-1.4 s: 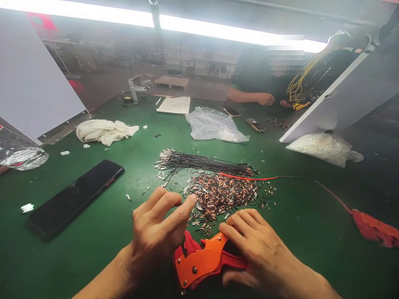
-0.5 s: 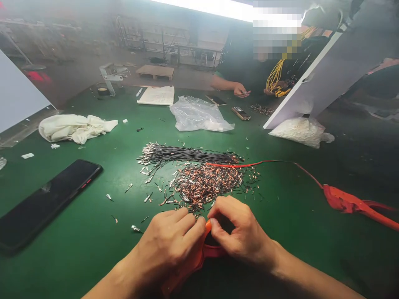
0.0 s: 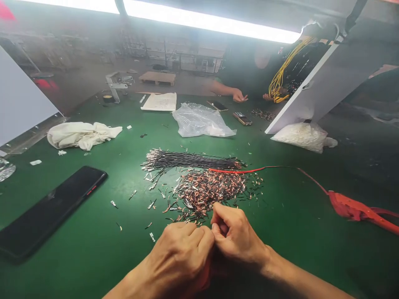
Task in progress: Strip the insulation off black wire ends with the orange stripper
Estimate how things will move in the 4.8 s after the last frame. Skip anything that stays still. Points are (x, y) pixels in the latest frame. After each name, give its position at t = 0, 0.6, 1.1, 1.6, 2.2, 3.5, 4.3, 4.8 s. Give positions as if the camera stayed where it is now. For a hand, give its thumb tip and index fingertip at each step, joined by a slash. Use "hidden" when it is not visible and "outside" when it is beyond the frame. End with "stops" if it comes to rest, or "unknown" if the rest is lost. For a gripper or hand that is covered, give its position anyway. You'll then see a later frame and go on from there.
orange wire stripper with red jaws: (206, 267) (206, 267) (196, 273) (235, 191) (222, 217) (226, 219) (234, 226) (233, 222)
thin black wire with metal terminal: hidden hidden hidden (169, 195) (173, 200) hidden (183, 212) hidden
left hand: (206, 247)/(206, 258) (208, 238)/(212, 238) (167, 194)/(168, 195) (166, 203)/(170, 201) (169, 206)/(174, 204) (172, 216)/(179, 213) (178, 220)/(182, 214) (176, 215)/(177, 211)
right hand: (219, 228)/(220, 231) (221, 218)/(226, 223) (214, 298)/(202, 242) (241, 210)/(227, 209) (236, 254)/(215, 246) (239, 256)/(218, 252) (245, 260)/(231, 270) (242, 251)/(233, 265)

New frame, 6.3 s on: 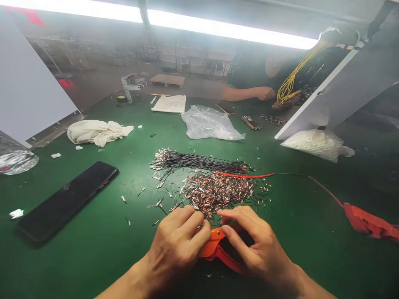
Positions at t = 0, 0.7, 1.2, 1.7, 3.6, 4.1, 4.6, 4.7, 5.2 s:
left hand: (206, 229)/(209, 229) (207, 232)/(209, 233) (213, 239)/(208, 243) (196, 223)/(198, 236) (180, 199)/(179, 207) (179, 199)/(179, 209) (180, 197)/(181, 203) (181, 197)/(182, 202) (171, 192)/(175, 188)
right hand: (224, 228)/(219, 219) (225, 229)/(221, 237) (224, 225)/(228, 239) (227, 210)/(223, 217) unknown

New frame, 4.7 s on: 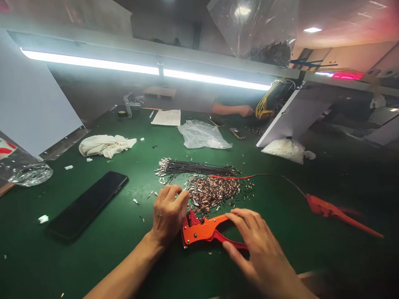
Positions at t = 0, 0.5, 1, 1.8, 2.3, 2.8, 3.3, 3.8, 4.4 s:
orange wire stripper with red jaws: (207, 230) (207, 231) (219, 175) (222, 176) (210, 201) (214, 194) (208, 200) (212, 199) (214, 197)
thin black wire with metal terminal: hidden hidden (178, 184) (186, 189) (171, 182) (148, 190) hidden hidden hidden
left hand: (186, 195)/(187, 199) (179, 191)/(182, 188) (176, 190)/(179, 186) (182, 193)/(186, 190) (168, 185)/(174, 182) (178, 192)/(185, 190) (186, 203)/(195, 201) (189, 204)/(196, 203) (192, 205)/(197, 205)
right hand: (226, 243)/(221, 221) (224, 240)/(215, 214) (229, 191)/(214, 193) (229, 200)/(210, 188) (228, 235)/(199, 219) (227, 232)/(201, 214) (227, 223)/(202, 229) (225, 214)/(209, 228) (219, 208)/(216, 224)

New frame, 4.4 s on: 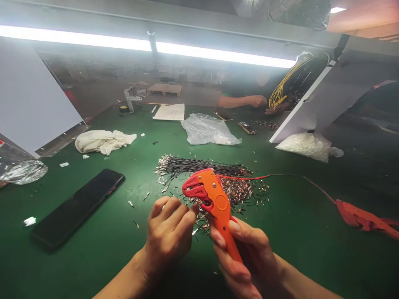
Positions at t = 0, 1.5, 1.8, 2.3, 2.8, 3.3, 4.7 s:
orange wire stripper with red jaws: (221, 204) (224, 194) (221, 204) (214, 220) stops
thin black wire with metal terminal: hidden (191, 207) (155, 178) (158, 179) (166, 184) (169, 186) (172, 191)
left hand: (192, 212)/(199, 214) (196, 196)/(197, 207) (168, 175)/(169, 192) (156, 174)/(169, 183) (165, 178)/(178, 186) (173, 182)/(178, 190) (180, 181)/(176, 199)
right hand: (227, 219)/(222, 242) (225, 221)/(202, 210) (223, 239)/(199, 219) (214, 267)/(191, 236) (213, 267)/(194, 239) (217, 257)/(198, 240) (211, 237)/(214, 257)

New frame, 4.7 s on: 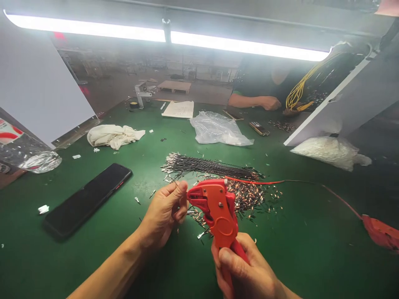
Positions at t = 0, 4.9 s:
thin black wire with metal terminal: (180, 191) (161, 192)
left hand: (189, 181)/(183, 199) (191, 194)/(186, 205)

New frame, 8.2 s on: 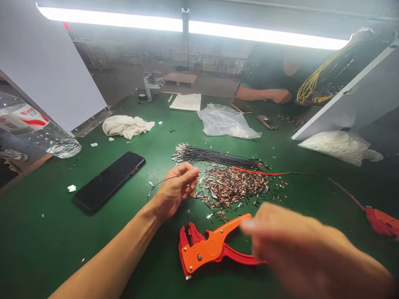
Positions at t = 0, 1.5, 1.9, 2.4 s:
thin black wire with metal terminal: (176, 176) (208, 207) (191, 197) (183, 190)
left hand: (200, 170)/(191, 180) (219, 202)/(212, 217) (208, 181)/(206, 192) (195, 176)/(195, 182)
right hand: (242, 225)/(234, 214) (236, 190)/(234, 194) (246, 181)/(239, 186) (213, 211)/(218, 216)

